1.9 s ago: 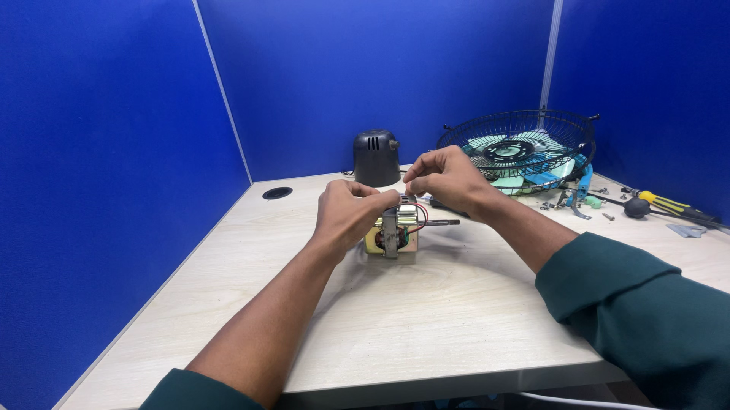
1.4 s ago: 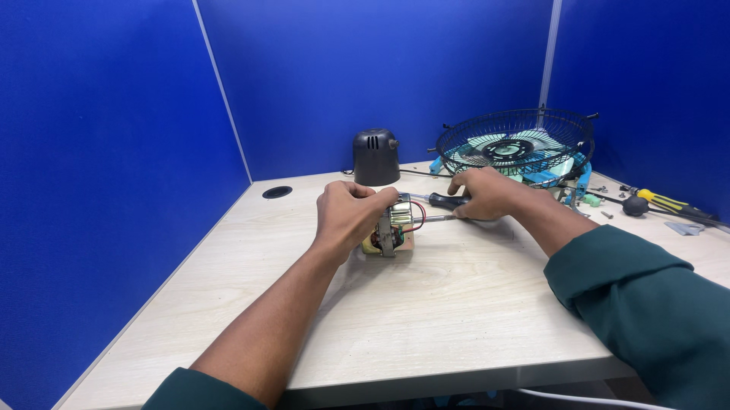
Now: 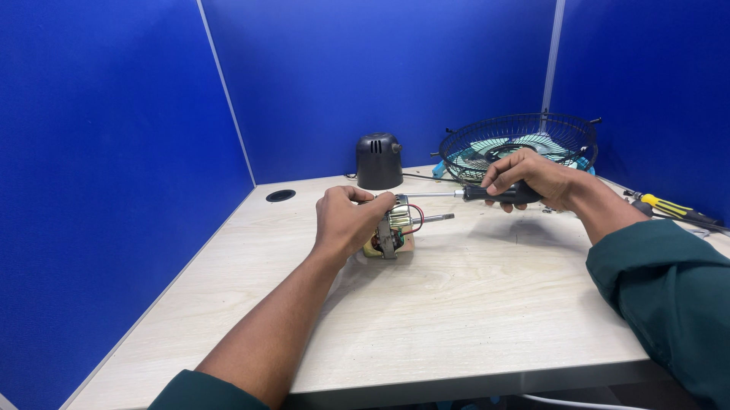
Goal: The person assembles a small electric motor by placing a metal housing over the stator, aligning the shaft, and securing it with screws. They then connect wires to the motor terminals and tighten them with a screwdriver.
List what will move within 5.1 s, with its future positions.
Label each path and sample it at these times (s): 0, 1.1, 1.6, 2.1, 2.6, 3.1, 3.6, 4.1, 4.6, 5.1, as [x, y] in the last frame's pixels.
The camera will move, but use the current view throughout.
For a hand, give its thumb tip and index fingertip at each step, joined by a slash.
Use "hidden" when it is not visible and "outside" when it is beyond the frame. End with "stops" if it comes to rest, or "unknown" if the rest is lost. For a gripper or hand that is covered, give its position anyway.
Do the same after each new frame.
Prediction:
black-handled screwdriver: [474, 192] [469, 183] stops
right hand: [494, 193]/[487, 192] [494, 156]/[486, 173] [497, 171]/[487, 174] [501, 154]/[491, 171] [503, 165]/[492, 166] [504, 148]/[495, 169] [501, 152]/[495, 166] [508, 158]/[502, 171] [502, 155]/[499, 173] [499, 163]/[493, 167]

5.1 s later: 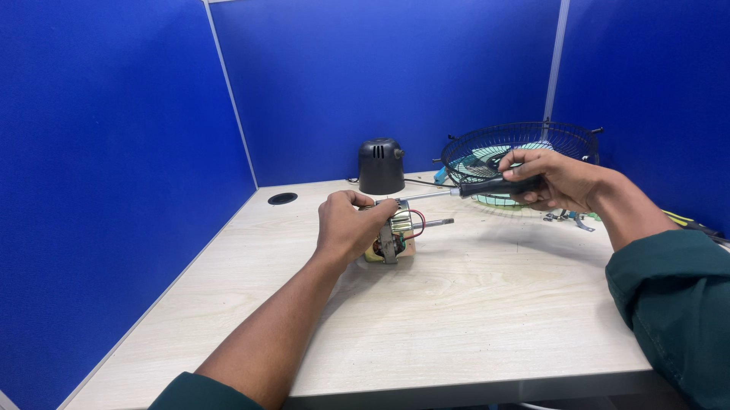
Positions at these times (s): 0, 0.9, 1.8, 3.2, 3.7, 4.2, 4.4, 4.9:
right hand: [504, 172]/[498, 176] [505, 169]/[493, 179] [500, 160]/[493, 176] [501, 170]/[494, 167] [501, 163]/[498, 180] [500, 162]/[498, 176] [497, 173]/[490, 180] [498, 157]/[495, 175]

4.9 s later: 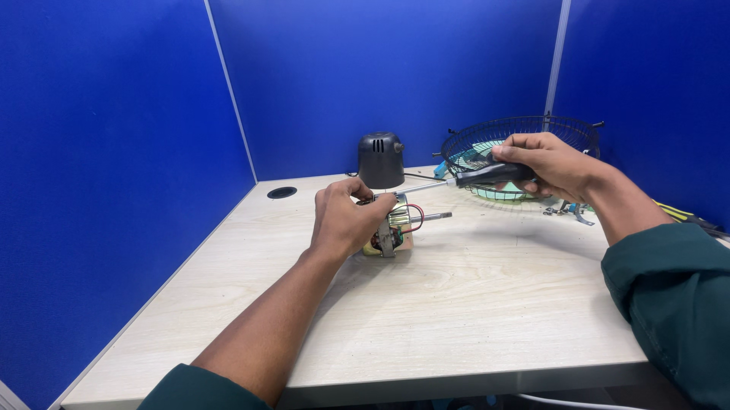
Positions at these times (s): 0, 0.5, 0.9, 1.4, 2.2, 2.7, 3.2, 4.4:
right hand: [500, 149]/[497, 167] [504, 155]/[497, 164] [497, 161]/[495, 164] [496, 160]/[497, 188] [499, 152]/[491, 173] [499, 159]/[492, 180] [499, 167]/[493, 170] [494, 164]/[496, 185]

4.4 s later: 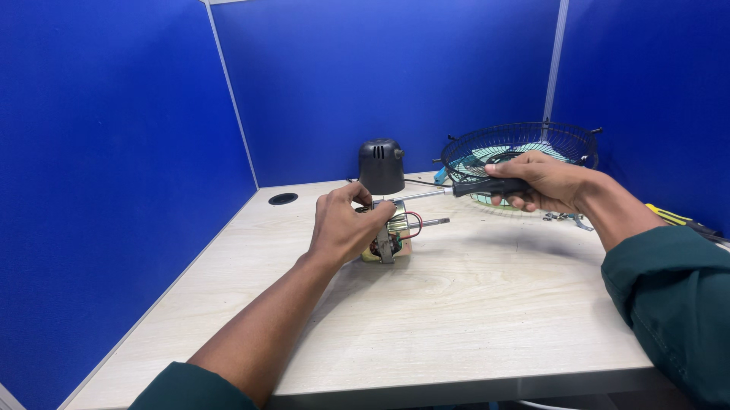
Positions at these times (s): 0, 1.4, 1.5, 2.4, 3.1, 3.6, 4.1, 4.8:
black-handled screwdriver: [462, 189] [471, 187] [470, 186] [469, 187] [469, 186] [472, 180] [460, 189] [459, 211]
left hand: [386, 210]/[373, 213] [386, 209]/[374, 208] [385, 208]/[374, 207] [385, 207]/[375, 210] [385, 208]/[377, 210] [381, 204]/[372, 210] [386, 205]/[370, 211] [411, 267]/[381, 186]
right hand: [492, 170]/[494, 191] [499, 168]/[486, 182] [501, 179]/[493, 176] [496, 170]/[494, 193] [498, 166]/[496, 191] [503, 157]/[498, 176] [474, 178]/[478, 182] [469, 223]/[475, 209]

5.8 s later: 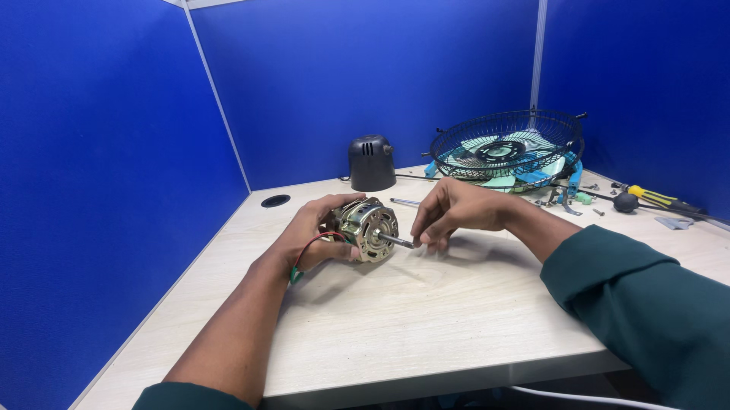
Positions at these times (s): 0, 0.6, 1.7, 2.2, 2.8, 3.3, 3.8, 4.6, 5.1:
small metal screw: hidden hidden hidden hidden hidden [414, 181] [379, 197] [385, 198] [386, 199]
left hand: [353, 261]/[368, 198] [341, 241]/[350, 195] [319, 226]/[328, 210] [332, 223]/[339, 223] [351, 225]/[345, 208] [361, 224]/[353, 205] [374, 210]/[373, 205] [358, 210]/[357, 213] [366, 214]/[365, 216]
right hand: [428, 240]/[417, 237] [528, 183]/[524, 180] [558, 215]/[551, 211] [538, 206]/[536, 203] [494, 197]/[494, 194] [403, 187]/[401, 186] [378, 204]/[373, 198] [389, 201]/[386, 194] [395, 203]/[394, 196]

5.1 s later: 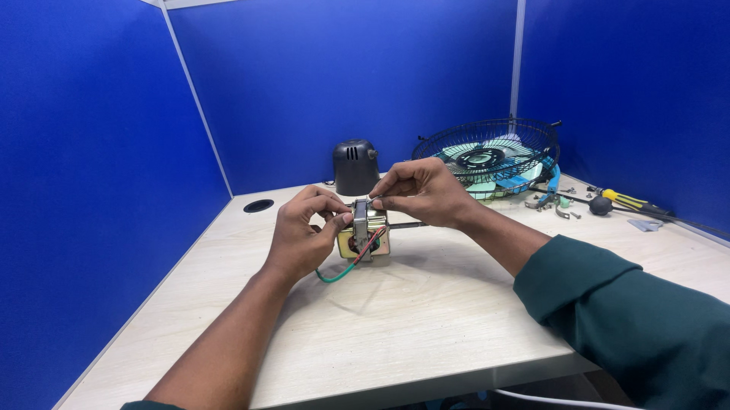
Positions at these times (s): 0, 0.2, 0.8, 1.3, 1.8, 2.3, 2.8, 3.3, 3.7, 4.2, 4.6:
black-handled screwdriver: hidden hidden hidden hidden hidden hidden hidden [425, 211] [423, 211] [444, 190] [449, 202]
right hand: [380, 206]/[379, 199] [382, 203]/[381, 196] [382, 215]/[384, 209] [383, 215]/[382, 215] [385, 214]/[379, 212] [382, 216]/[376, 212] [382, 215]/[376, 213] [431, 223]/[427, 203] [437, 217]/[426, 205] [472, 191]/[453, 185] [478, 199]/[460, 196]

